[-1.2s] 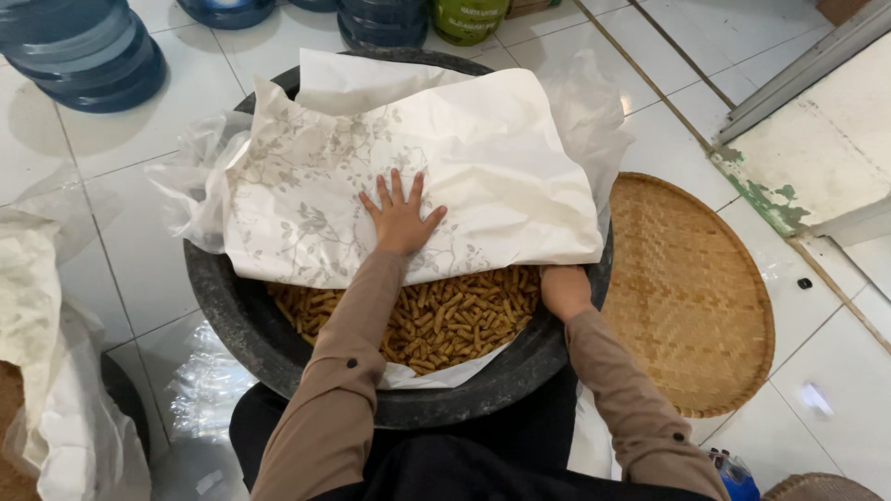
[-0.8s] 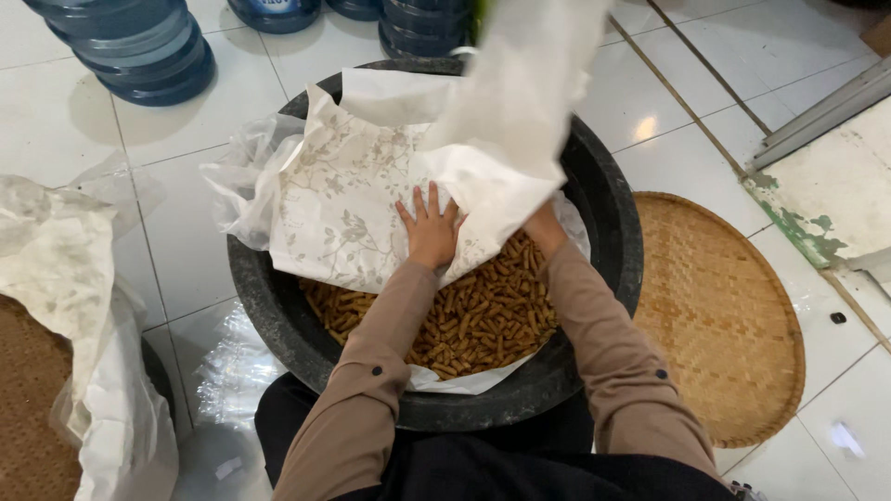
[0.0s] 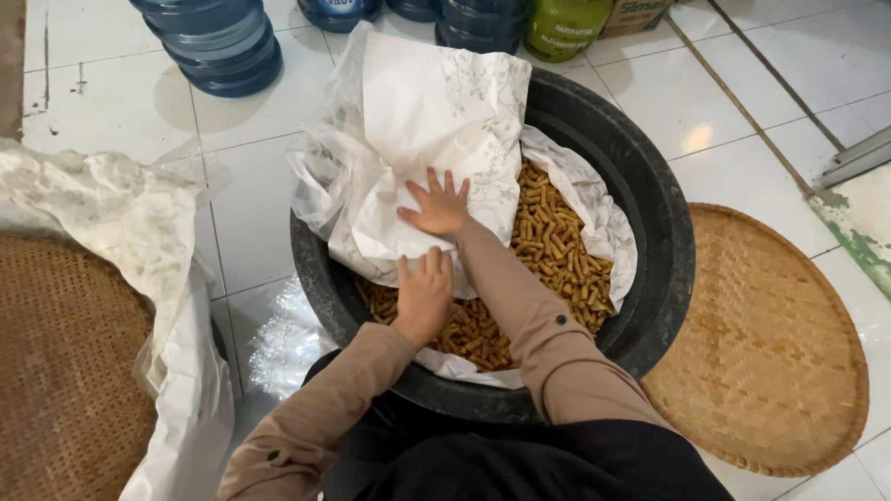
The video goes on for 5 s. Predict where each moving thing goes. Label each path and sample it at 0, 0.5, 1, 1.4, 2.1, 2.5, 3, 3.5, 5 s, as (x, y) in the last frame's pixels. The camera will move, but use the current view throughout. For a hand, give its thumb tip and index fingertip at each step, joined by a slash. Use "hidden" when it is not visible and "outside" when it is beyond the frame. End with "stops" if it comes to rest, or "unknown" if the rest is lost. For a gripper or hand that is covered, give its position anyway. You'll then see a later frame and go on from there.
white floral paper with clear plastic sheet: (418, 153) (422, 150) (431, 150) (454, 248) (453, 292) (445, 293) (449, 287) (423, 259) (615, 363)
left hand: (450, 302)/(451, 256) (430, 261)/(469, 237) (410, 247)/(441, 215) (398, 314)/(431, 301) (529, 294)/(525, 279) (530, 293)/(529, 269) (525, 268)/(530, 242) (399, 217)/(373, 210) (583, 350)/(596, 322)
right hand: (383, 207)/(397, 172) (492, 175)/(483, 140) (509, 217)/(488, 205) (547, 246)/(526, 211) (488, 346)/(474, 319) (550, 359)/(541, 337) (537, 405)/(533, 339) (417, 364)/(458, 307) (643, 405)/(652, 393)

